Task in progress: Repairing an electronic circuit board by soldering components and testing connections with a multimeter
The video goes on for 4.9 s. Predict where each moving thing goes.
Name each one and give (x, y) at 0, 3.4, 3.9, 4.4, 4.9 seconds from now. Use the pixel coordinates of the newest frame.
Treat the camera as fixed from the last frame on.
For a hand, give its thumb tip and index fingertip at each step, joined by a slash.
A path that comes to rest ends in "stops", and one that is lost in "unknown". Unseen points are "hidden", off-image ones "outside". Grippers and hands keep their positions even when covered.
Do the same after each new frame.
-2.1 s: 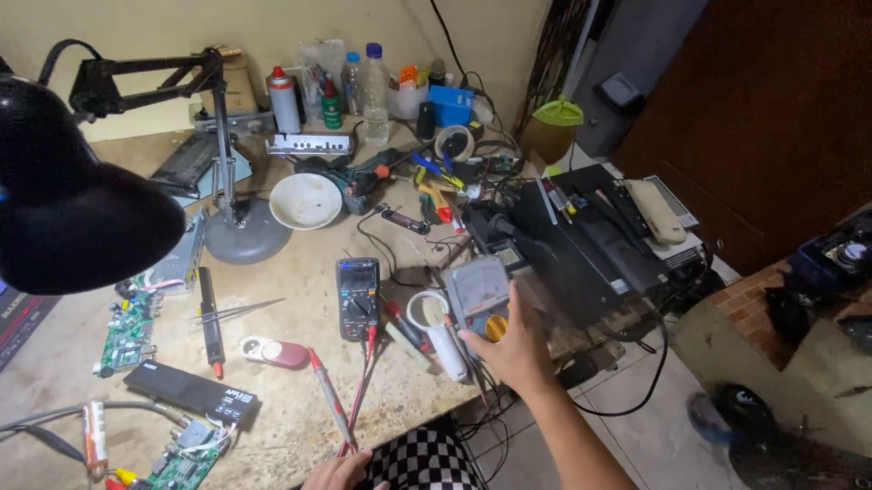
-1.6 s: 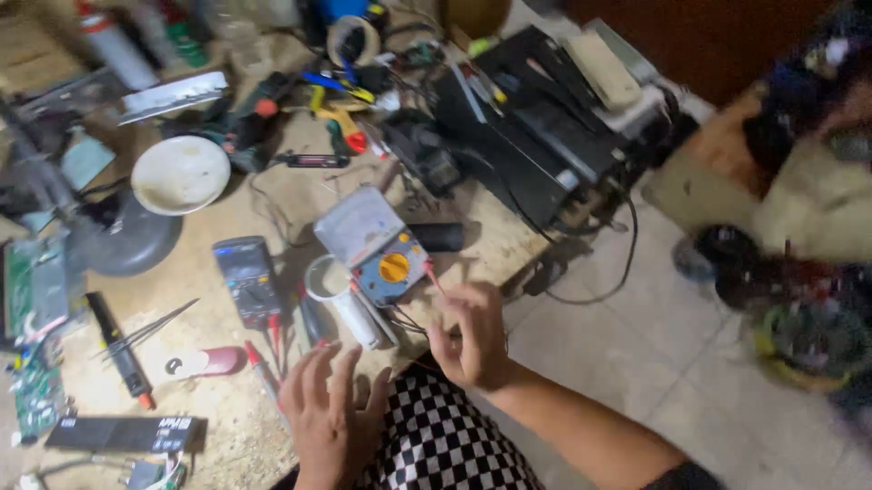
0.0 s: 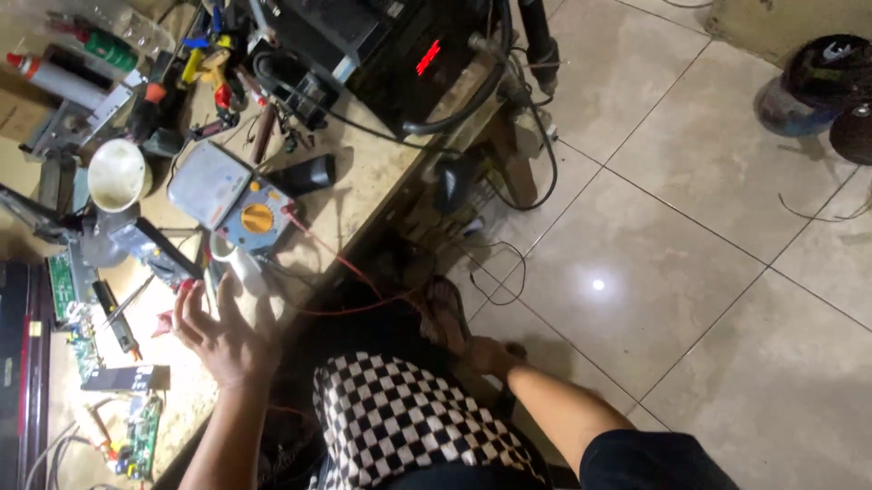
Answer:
plastic water bottle with blue label: hidden hidden hidden (316, 360) (276, 315)
black soldering iron stand: (290, 84) (290, 84) (288, 81) (325, 98) (342, 108)
soldering iron: (305, 93) (305, 93) (305, 93) (336, 83) (348, 96)
right hand: (466, 361)/(472, 363) (279, 157)/(321, 114) (301, 133)/(308, 120) (354, 136)/(363, 124) (243, 348)/(280, 288)

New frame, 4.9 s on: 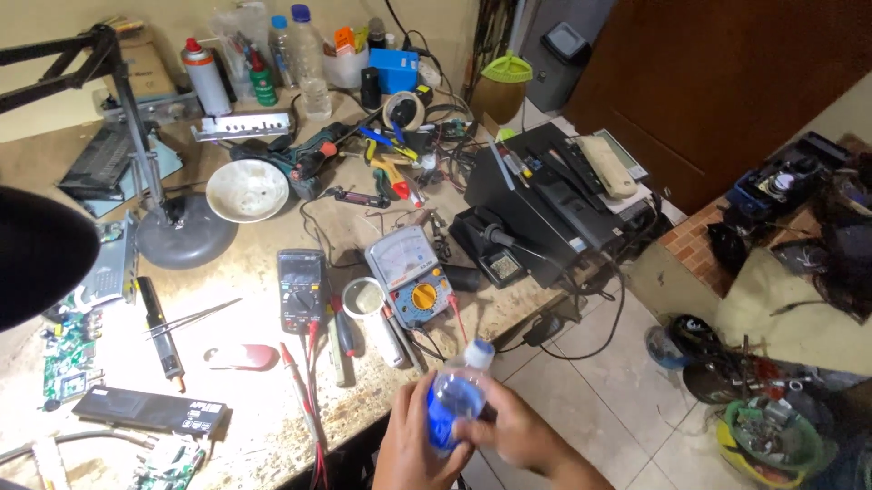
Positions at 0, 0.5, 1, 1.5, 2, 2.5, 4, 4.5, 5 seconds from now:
plastic water bottle with blue label: (456, 399) (471, 300) (468, 311) (470, 321) (472, 326) (487, 339) hidden (493, 363) (493, 363)
soldering iron: (515, 245) (515, 245) (515, 245) (515, 245) (515, 245) (515, 245) (515, 245) (519, 239) (554, 295)
left hand: (476, 438)/(433, 371) (395, 382)/(358, 352) (396, 386)/(366, 351) stops
right hand: (454, 423)/(447, 374) (495, 285)/(458, 287) (487, 294)/(451, 303) (488, 306)/(453, 311) (490, 310)/(457, 311) (498, 342)/(476, 329) (506, 405)/(501, 396) (530, 237)/(518, 238) (540, 293)/(540, 280)

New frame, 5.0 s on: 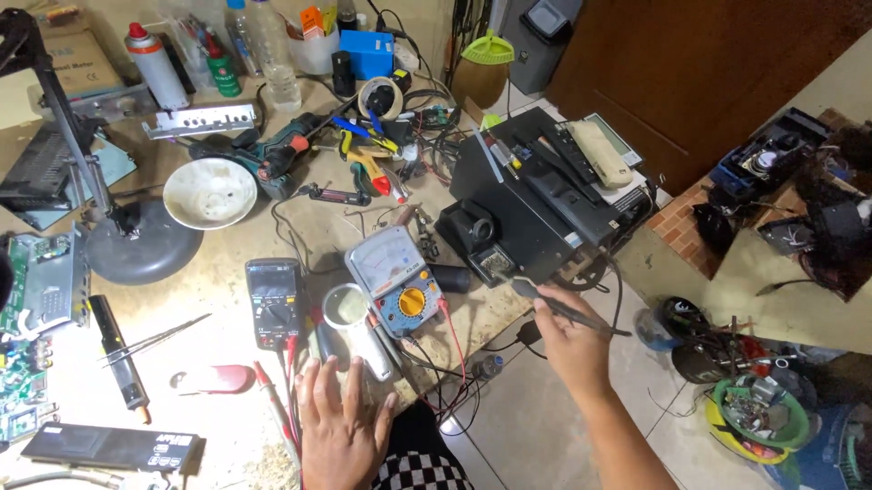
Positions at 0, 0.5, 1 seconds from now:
soldering iron: (552, 304) (553, 285) outside
right hand: (539, 306)/(538, 291) (549, 287)/(550, 280) outside

